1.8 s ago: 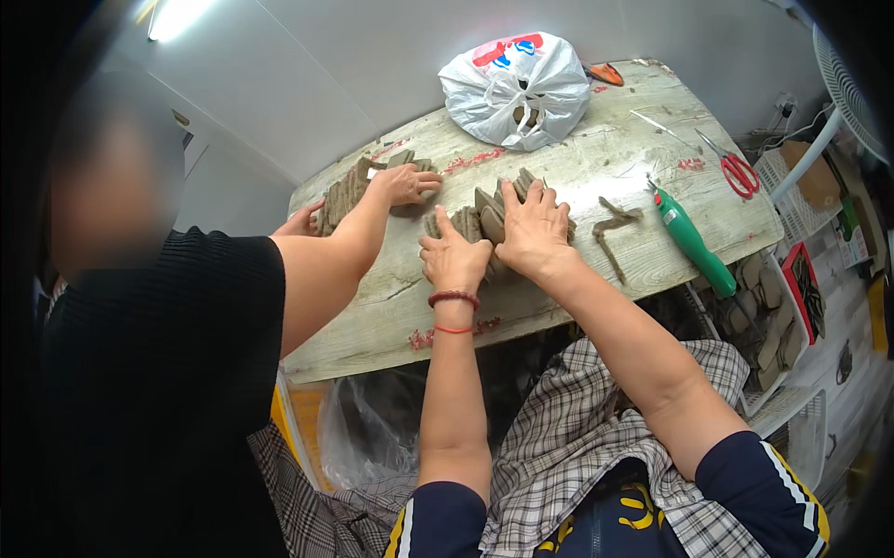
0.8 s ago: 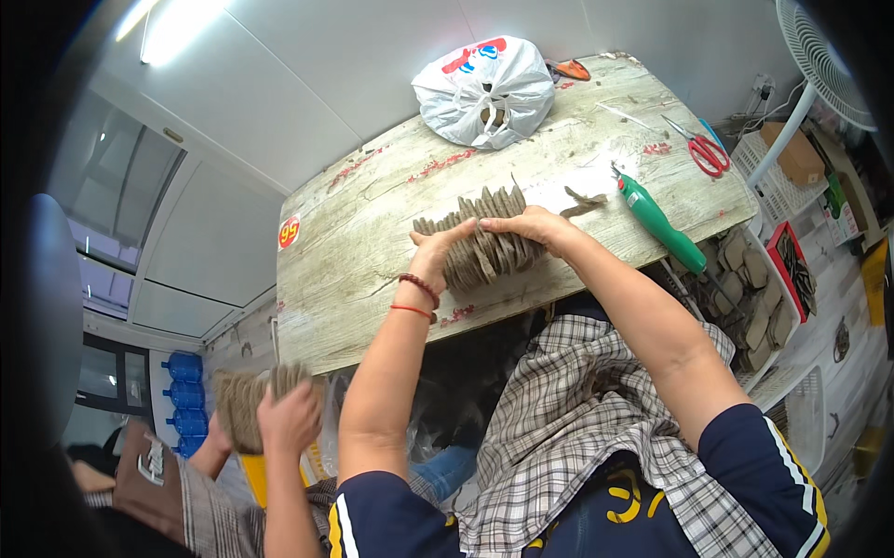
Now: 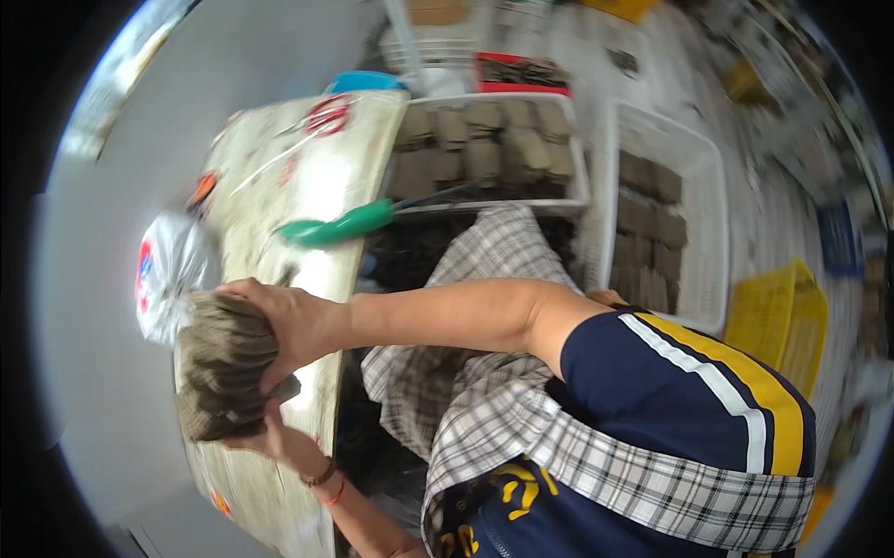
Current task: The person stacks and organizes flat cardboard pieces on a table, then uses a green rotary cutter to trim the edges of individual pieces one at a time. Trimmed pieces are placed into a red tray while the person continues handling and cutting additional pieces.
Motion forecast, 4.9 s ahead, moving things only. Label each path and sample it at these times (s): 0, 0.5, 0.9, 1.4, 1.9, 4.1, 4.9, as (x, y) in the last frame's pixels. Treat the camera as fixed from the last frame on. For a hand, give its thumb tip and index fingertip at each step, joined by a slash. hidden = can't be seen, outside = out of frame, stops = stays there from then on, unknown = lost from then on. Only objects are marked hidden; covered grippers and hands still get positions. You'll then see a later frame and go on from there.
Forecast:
stack of olive-brown flat pads: (226, 365) (695, 159) (657, 233) (616, 257) (620, 248) hidden hidden
left hand: (268, 390)/(210, 401) (682, 184)/(641, 128) (656, 235)/(616, 216) (599, 253)/(573, 261) (618, 233)/(611, 228) (364, 401)/(353, 383) (411, 394)/(414, 390)
right hand: (273, 391)/(229, 292) (711, 185)/(725, 163) (672, 241)/(682, 243) (625, 272)/(657, 274) (623, 274)/(650, 272) (472, 215)/(466, 194) (533, 315)/(533, 310)

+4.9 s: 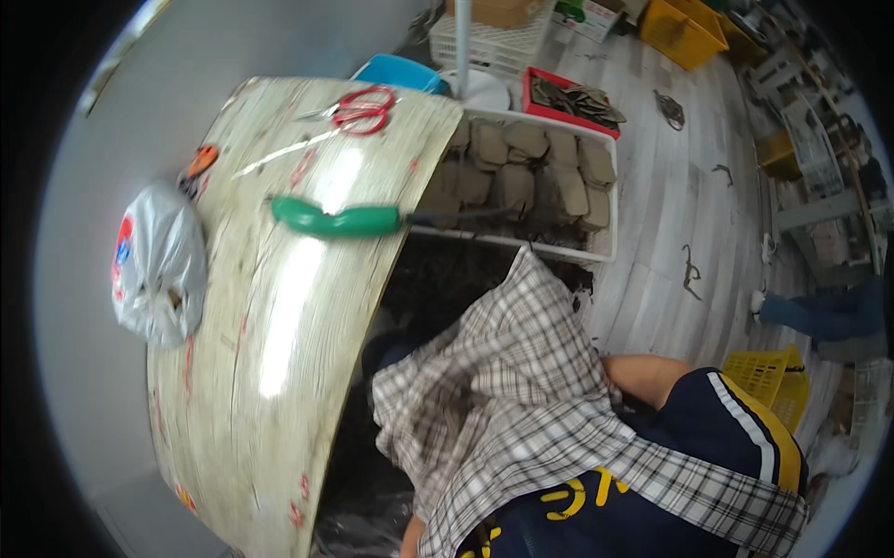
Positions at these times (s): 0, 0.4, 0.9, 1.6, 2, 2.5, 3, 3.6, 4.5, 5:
white plastic basket of flat piled pads: (520, 184) (520, 184) (515, 184) (518, 190) (529, 203) (543, 219) (554, 239) (553, 241) (597, 247) (597, 247)
left hand: (418, 429)/(419, 422) (410, 392)/(413, 391) (381, 424)/(386, 418) (359, 459)/(365, 449) (353, 463)/(361, 451) (337, 482)/(345, 466) (340, 475)/(346, 449) (392, 412)/(374, 392) (351, 364)/(349, 347) (369, 346)/(374, 323)
right hand: (548, 356)/(547, 349) (544, 382)/(542, 376) (558, 272)/(560, 261) (557, 269)/(566, 266) (565, 285)/(574, 283) (577, 307)/(584, 304) (584, 328)/(593, 326) (611, 289)/(601, 310) (544, 297)/(549, 291) (533, 321)/(532, 302)

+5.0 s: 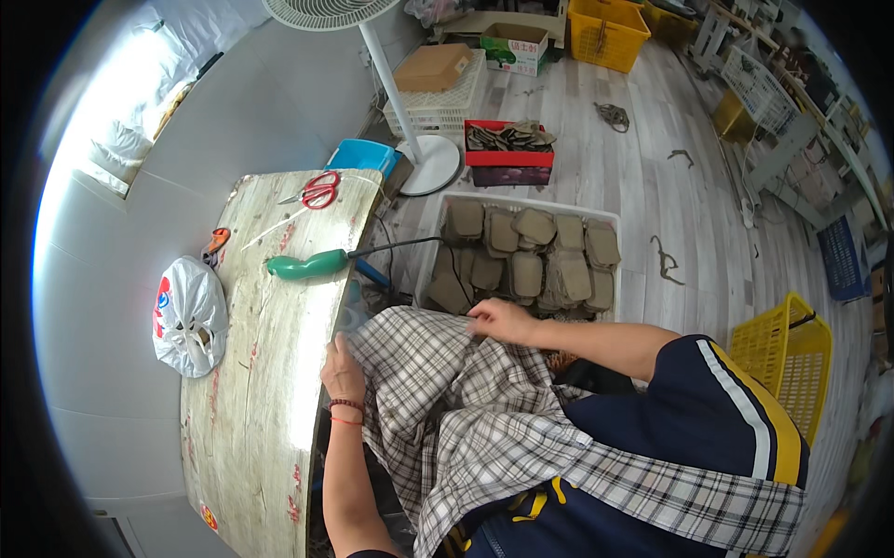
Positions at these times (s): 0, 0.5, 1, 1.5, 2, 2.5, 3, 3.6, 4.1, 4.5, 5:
red box of GuFeng straps: (508, 144) (508, 144) (508, 144) (508, 144) (508, 144) (508, 144) (506, 146) (510, 160) (524, 137) (502, 132) (307, 303)
left hand: (344, 359)/(345, 340) (368, 353)/(364, 350) (354, 404)/(349, 409) (331, 428)/(329, 434) (312, 325)/(279, 297) (334, 337)/(302, 310) (339, 332)/(309, 306) (342, 341)/(308, 314) (342, 327)/(312, 304) (343, 322)/(312, 297) (262, 399)/(280, 374)
right hand: (472, 327)/(476, 315) (399, 297)/(405, 294) (437, 303)/(444, 295) (553, 317)/(560, 323) (542, 217)/(534, 231) (506, 159)/(509, 171) (504, 156)/(506, 159) (517, 185)/(519, 180) (547, 165)/(545, 157) (554, 150)/(544, 146) (364, 259)/(352, 272)

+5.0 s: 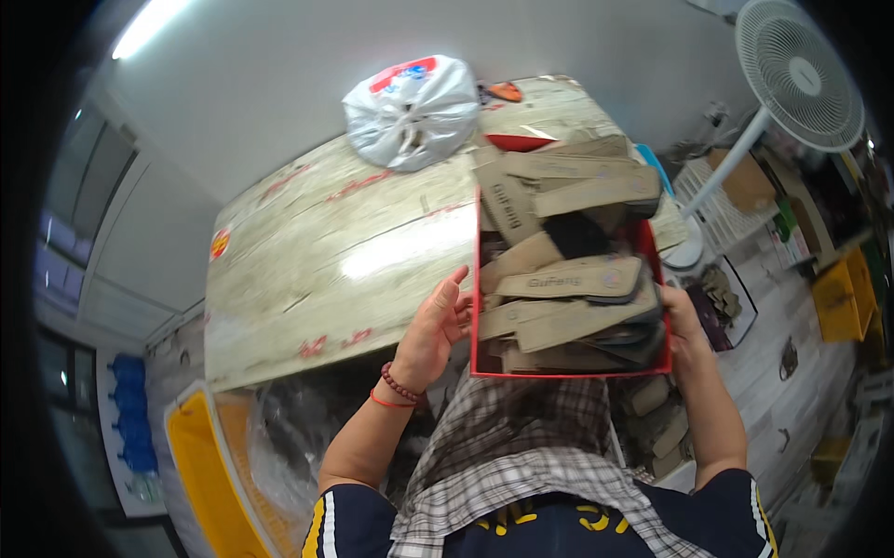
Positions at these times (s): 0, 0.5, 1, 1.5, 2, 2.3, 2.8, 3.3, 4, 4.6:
red box of GuFeng straps: (567, 258) (421, 271) (408, 229) (422, 222) stops
green electric cutter: (581, 220) (581, 220) (562, 196) (588, 294) (541, 349) (538, 397) (544, 393) (550, 387) stops
khaki GuFeng strap: hidden hidden hidden (449, 204) (416, 326) (439, 400) (458, 401) (477, 400) (456, 396) (468, 403)
left hand: (447, 278)/(477, 273) (380, 315)/(382, 303) (408, 267)/(398, 260) (458, 201)/(441, 189) (403, 273)/(403, 268) (434, 335)/(435, 326) (464, 339)/(463, 334) (483, 348)/(487, 345) (469, 339)/(474, 332) (484, 355)/(489, 347)
right hand: (645, 296)/(622, 286) (502, 238)/(494, 236) (560, 211)/(582, 193) (589, 296)/(590, 308) (551, 363)/(551, 342) (543, 411)/(546, 392) (550, 408)/(552, 393) (556, 403)/(557, 388) stops

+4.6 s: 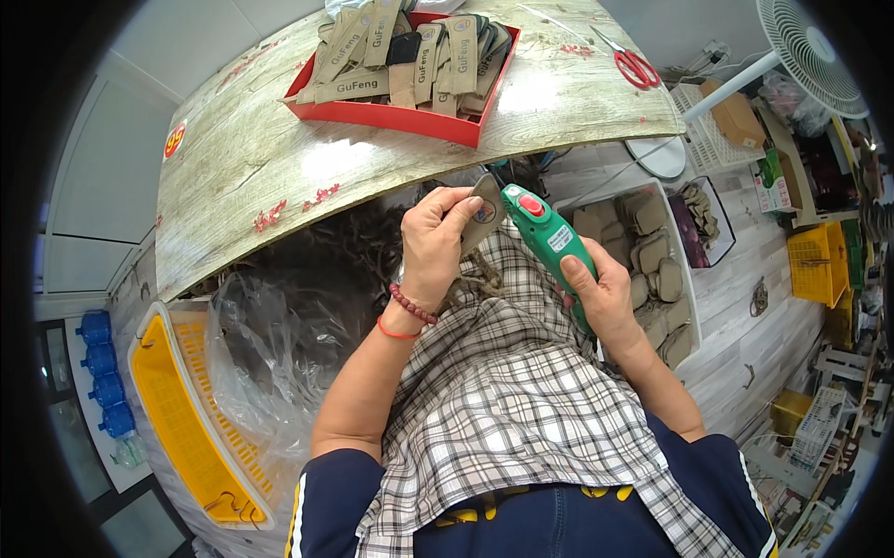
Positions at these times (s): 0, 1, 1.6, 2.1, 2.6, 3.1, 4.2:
green electric cutter: (550, 240) (549, 243) (545, 208) (545, 219) (548, 227) stops
khaki GuFeng strap: (478, 218) (267, 203) stops
khaki GuFeng strap: (381, 31) (381, 31) (367, 17) (469, 171) (490, 190) (491, 208) (474, 202)
left hand: (475, 201)/(479, 195) (302, 115)/(297, 114) (359, 22)/(351, 17) (439, 138)/(433, 142) (466, 161)/(459, 167) (475, 180)/(472, 182) (471, 188)/(474, 181)
right hand: (564, 259)/(557, 246) (561, 258)/(558, 249) (556, 228)/(555, 215) (554, 236)/(550, 231) (558, 243)/(554, 237) (563, 241)/(556, 233) (569, 246)/(561, 234)

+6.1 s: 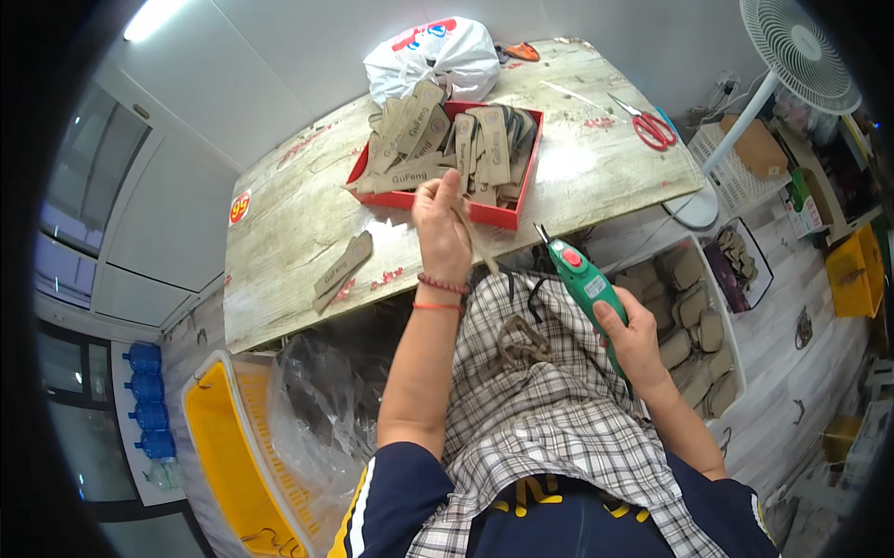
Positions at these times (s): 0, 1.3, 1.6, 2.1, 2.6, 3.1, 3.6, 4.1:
khaki GuFeng strap: (468, 226) (538, 275) (535, 290) (519, 268) (524, 280) (511, 280) (336, 272) (336, 272)
khaki GuFeng strap: (464, 145) (464, 145) (464, 145) (464, 145) (464, 145) (464, 145) (464, 145) (446, 131)
left hand: (443, 176)/(446, 186) (521, 252)/(517, 251) (521, 257)/(520, 255) (517, 249)/(515, 239) (524, 260)/(526, 254) (512, 265)/(514, 257) (419, 166)/(417, 164) (460, 140)/(432, 129)

